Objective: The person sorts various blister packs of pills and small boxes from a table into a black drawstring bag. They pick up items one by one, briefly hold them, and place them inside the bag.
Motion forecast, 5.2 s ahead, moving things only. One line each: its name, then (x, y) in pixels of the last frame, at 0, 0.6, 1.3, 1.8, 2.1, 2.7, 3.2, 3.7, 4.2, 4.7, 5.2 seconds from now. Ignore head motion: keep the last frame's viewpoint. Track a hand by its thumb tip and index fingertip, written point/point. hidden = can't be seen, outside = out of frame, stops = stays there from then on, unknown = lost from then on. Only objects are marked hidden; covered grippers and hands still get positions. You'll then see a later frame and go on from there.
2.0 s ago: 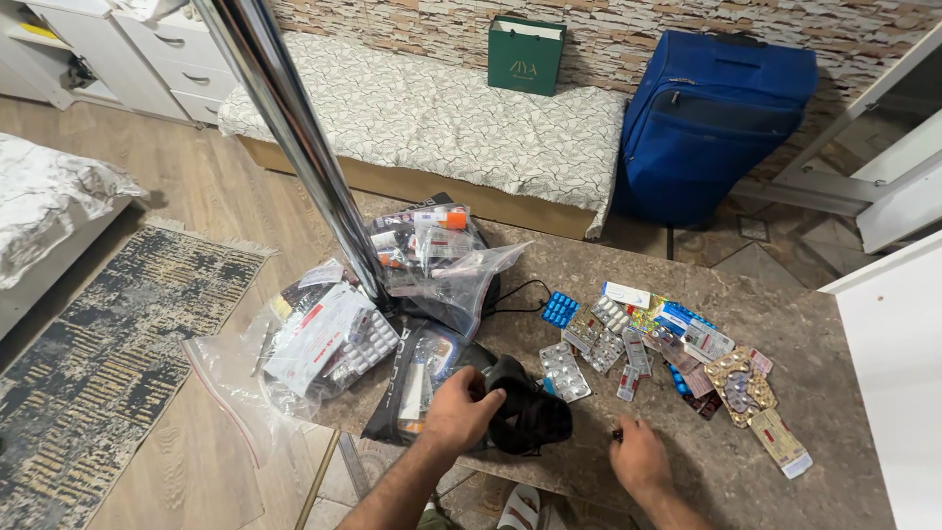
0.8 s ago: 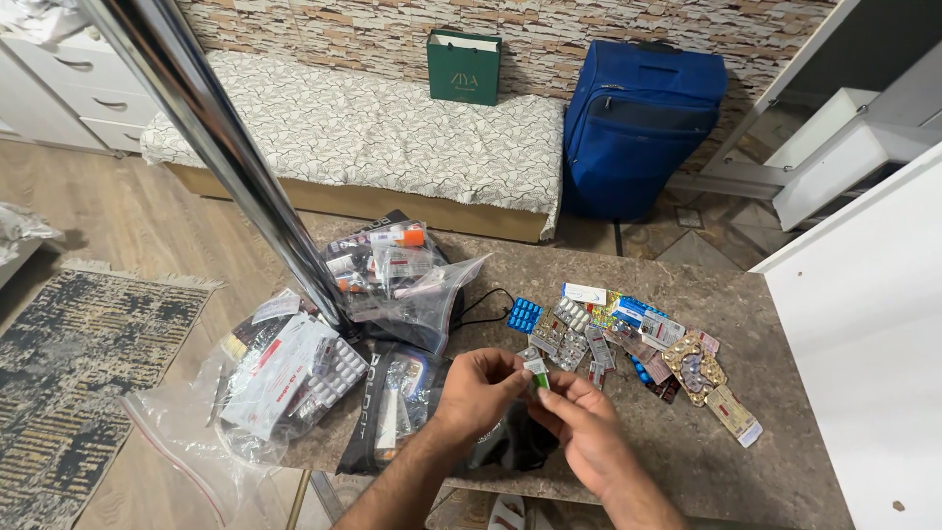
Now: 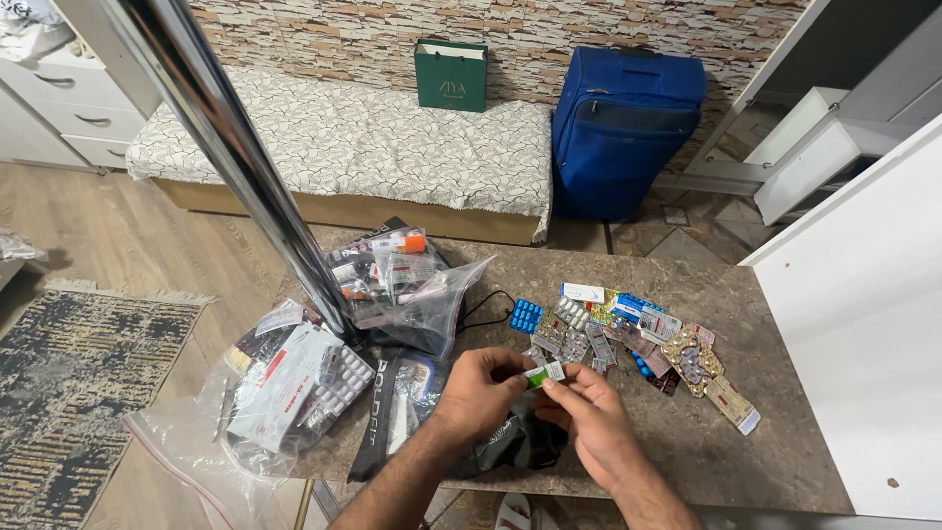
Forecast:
black drawstring bag: (515, 442) (515, 442) (515, 442) (515, 442) (519, 423) (505, 398) (501, 405) (508, 408) (527, 417) (526, 418) (518, 415)
small green and white pill strip: (543, 374) (535, 375) (538, 383) (539, 401) (564, 405) hidden hidden hidden hidden hidden hidden
silver blister pack with pink and red back: (544, 365) (544, 365) (544, 365) (544, 365) (544, 365) (544, 365) (544, 365) (544, 365) (545, 361) (539, 364) (532, 380)
left hand: (525, 380)/(530, 372) (511, 376)/(516, 367) (522, 388)/(525, 382) (514, 404)/(531, 389) (505, 392)/(512, 374) (518, 415)/(486, 407) (505, 407)/(495, 411) (494, 410)/(487, 412) (509, 421)/(500, 421) (514, 427)/(508, 427) (520, 427)/(513, 426)
right hand: (551, 384)/(545, 377) (555, 377)/(542, 374) (550, 398)/(551, 391) (549, 408)/(545, 388) (560, 410)/(559, 402) (498, 413)/(484, 412) (502, 411)/(491, 403) (551, 420)/(540, 421) (546, 372)/(560, 351) (538, 372)/(551, 357) (535, 363)/(547, 361)

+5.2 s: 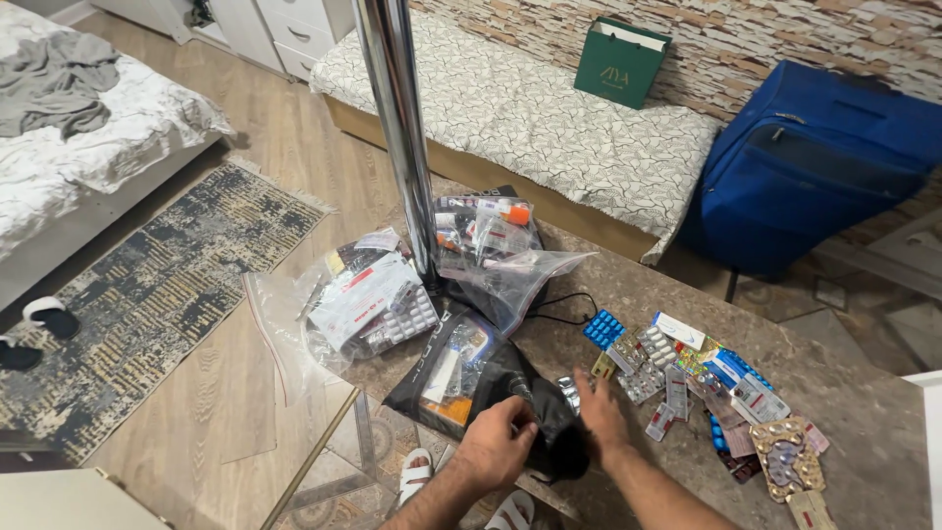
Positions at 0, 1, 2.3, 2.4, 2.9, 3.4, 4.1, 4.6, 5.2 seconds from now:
black drawstring bag: (539, 417) (552, 429) (508, 428) stops
silver blister pack with pink and red back: (571, 393) (656, 406) (556, 334) (552, 334) (540, 344) (542, 348) (529, 355) (533, 317) (532, 308)
blue blister pack with blue-striped silver back: hidden (644, 435) (610, 419) (607, 426) (624, 429) (622, 431) (640, 441) (618, 436) (621, 433)
left hand: (534, 428)/(529, 424) (578, 409)/(563, 402) (556, 350)/(573, 344) (547, 351)/(569, 347) (562, 355)/(566, 329) (569, 371)/(584, 346) (564, 359)/(573, 347) (566, 347)/(553, 319) (574, 355)/(578, 331)
right hand: (581, 379)/(596, 382) (640, 416)/(651, 399) (657, 375)/(605, 365) (631, 372)/(604, 357) (611, 391)/(606, 372) (617, 393)/(620, 374) (629, 402)/(636, 393) (605, 398)/(612, 383) (604, 397)/(607, 399)

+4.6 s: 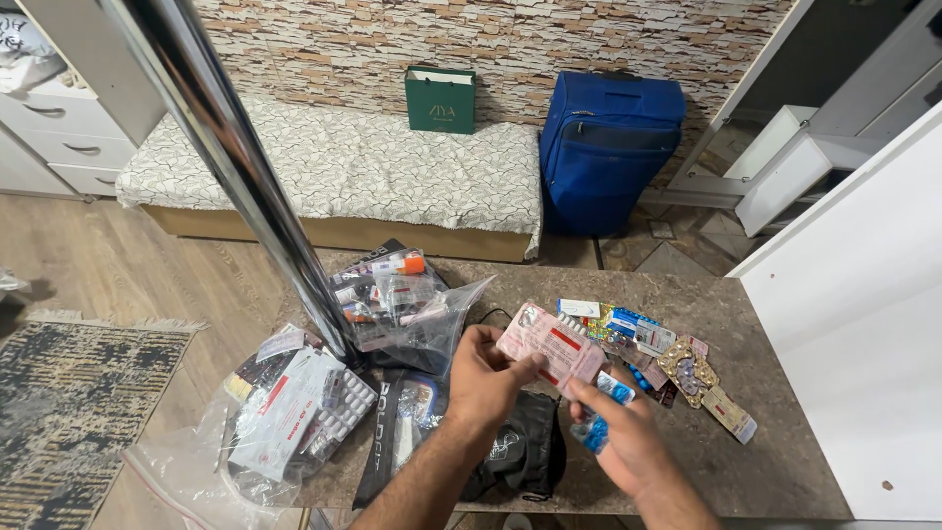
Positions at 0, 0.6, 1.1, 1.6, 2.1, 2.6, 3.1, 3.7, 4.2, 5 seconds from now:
black drawstring bag: (523, 450) (523, 450) (523, 450) (523, 450) (523, 450) (523, 450) (524, 431) (502, 424) (497, 418) (526, 425)
silver blister pack with pink and red back: (551, 347) (546, 344) (555, 351) (565, 361) (572, 357) (557, 364) (596, 398) (563, 429) hidden hidden
blue blister pack with blue-striped silver back: (602, 411) (602, 407) (601, 407) (595, 413) (597, 410) (607, 418) (646, 430) (593, 423) (544, 465) (598, 404)
left hand: (535, 358)/(510, 339) (544, 362)/(535, 340) (543, 362)/(549, 343) (543, 381)/(554, 345) (550, 389)/(537, 338) (516, 371)/(528, 357) (556, 418)/(531, 371) (544, 427)/(532, 414) (547, 415)/(531, 406) (550, 414)/(528, 410)
right hand: (579, 385)/(578, 370) (577, 384)/(579, 385) (577, 381)/(574, 378) (580, 375)/(570, 363) (586, 375)/(581, 365) (616, 361)/(584, 372) (623, 405)/(623, 400) (575, 429)/(572, 419) (522, 415)/(506, 415) (603, 382)/(580, 374)

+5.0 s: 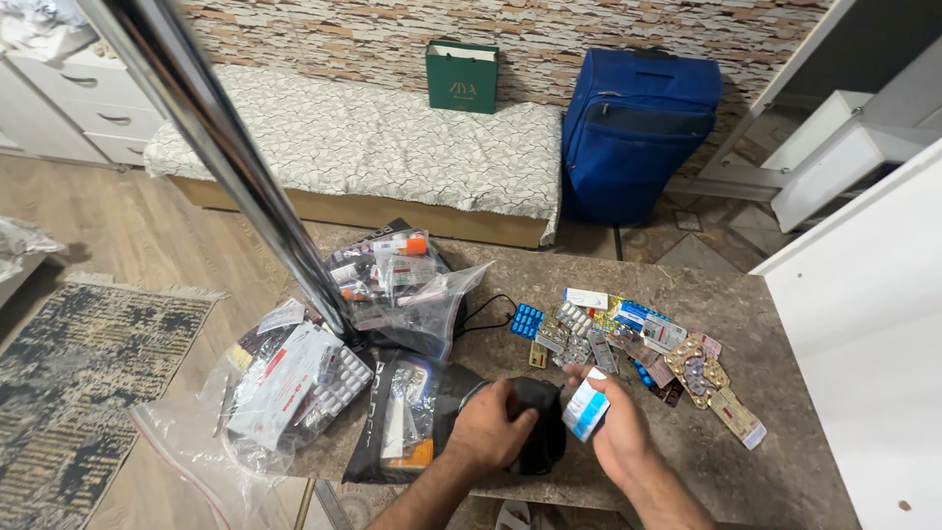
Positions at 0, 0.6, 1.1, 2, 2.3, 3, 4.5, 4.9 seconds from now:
black drawstring bag: (503, 423) (511, 454) stops
blue blister pack with blue-striped silver back: (586, 405) (544, 393) (537, 380) (537, 377) (538, 369) (547, 369) (593, 389) (587, 448)
left hand: (532, 413)/(511, 406) (523, 370)/(521, 363) (522, 372)/(523, 369) (523, 388)/(509, 335) (519, 376)/(520, 369) (517, 400)/(535, 379) (548, 397)/(549, 398) (532, 403)/(524, 376)
right hand: (594, 383)/(571, 372) (556, 399)/(553, 375) (544, 390)/(537, 372) (559, 381)/(556, 356) (564, 376)/(560, 364) (574, 375)/(570, 361) (599, 373)/(585, 376) (580, 448)/(575, 438)

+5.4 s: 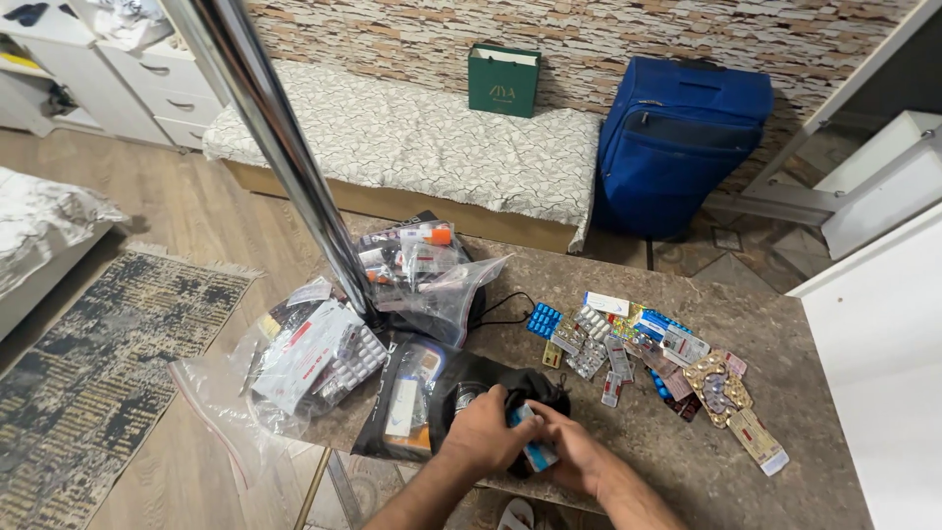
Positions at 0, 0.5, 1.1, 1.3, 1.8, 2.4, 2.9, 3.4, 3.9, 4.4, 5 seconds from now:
black drawstring bag: (493, 400) (497, 397) (485, 404) (491, 402) (511, 411) (510, 412) (506, 417) (514, 421) (515, 444) stops
gold-backed blister pack with white end: (757, 440) (757, 440) (757, 440) (757, 440) (757, 440) (771, 433) (727, 452) (721, 450) (601, 357) (543, 337) (510, 349)
left hand: (537, 424)/(501, 408) (517, 436)/(499, 422) (527, 404)/(515, 402) (529, 404)/(518, 403) (557, 433)/(537, 427) (562, 406)/(539, 398) (565, 397)/(541, 386) (562, 390)/(538, 382) (572, 370)/(559, 356) (519, 342)/(525, 344) (505, 353)/(502, 323)
right hand: (540, 424)/(525, 406) (529, 441)/(507, 402) (520, 416)/(512, 400) (537, 425)/(525, 417) (736, 465)/(774, 439) (735, 474)/(773, 436) (713, 476)/(731, 458) (715, 450)/(720, 450) (606, 378)/(604, 368) (570, 365)/(561, 354) (572, 381)/(565, 340)

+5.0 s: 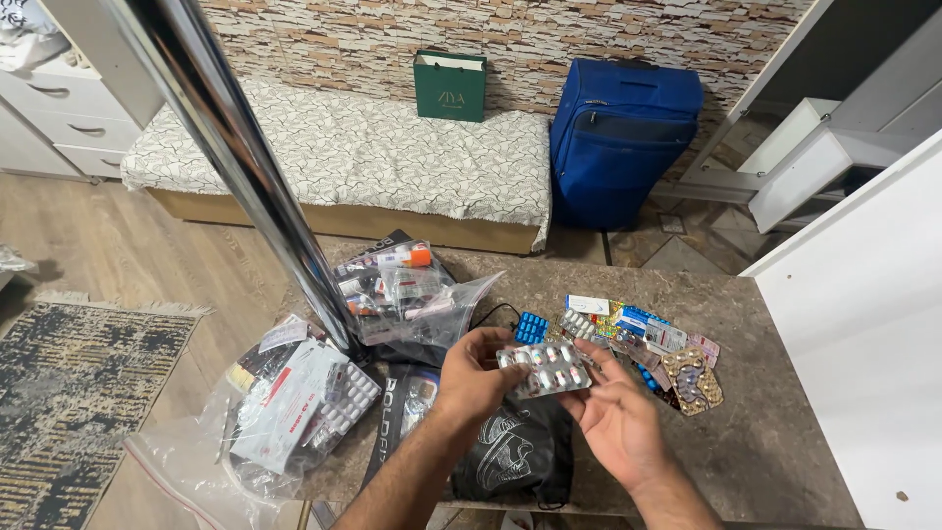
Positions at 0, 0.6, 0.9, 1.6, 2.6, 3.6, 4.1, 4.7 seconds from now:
gold-backed blister pack with white end: (543, 370) (553, 381) (561, 385) (553, 373) (634, 345) (641, 372) (645, 376) (601, 461)
left hand: (523, 370)/(512, 339) (535, 387)/(528, 389) (522, 362)/(526, 375) (524, 368)/(496, 330) (543, 369)/(535, 357) (540, 377)/(535, 383) (541, 378)/(536, 384) (540, 396)/(527, 392)
right hand: (592, 388)/(577, 348) (587, 376)/(588, 358) (588, 383)/(597, 371) (584, 376)/(574, 358) (625, 366)/(620, 350) (651, 358)/(646, 336) (653, 355)/(646, 335) (594, 418)/(584, 421)

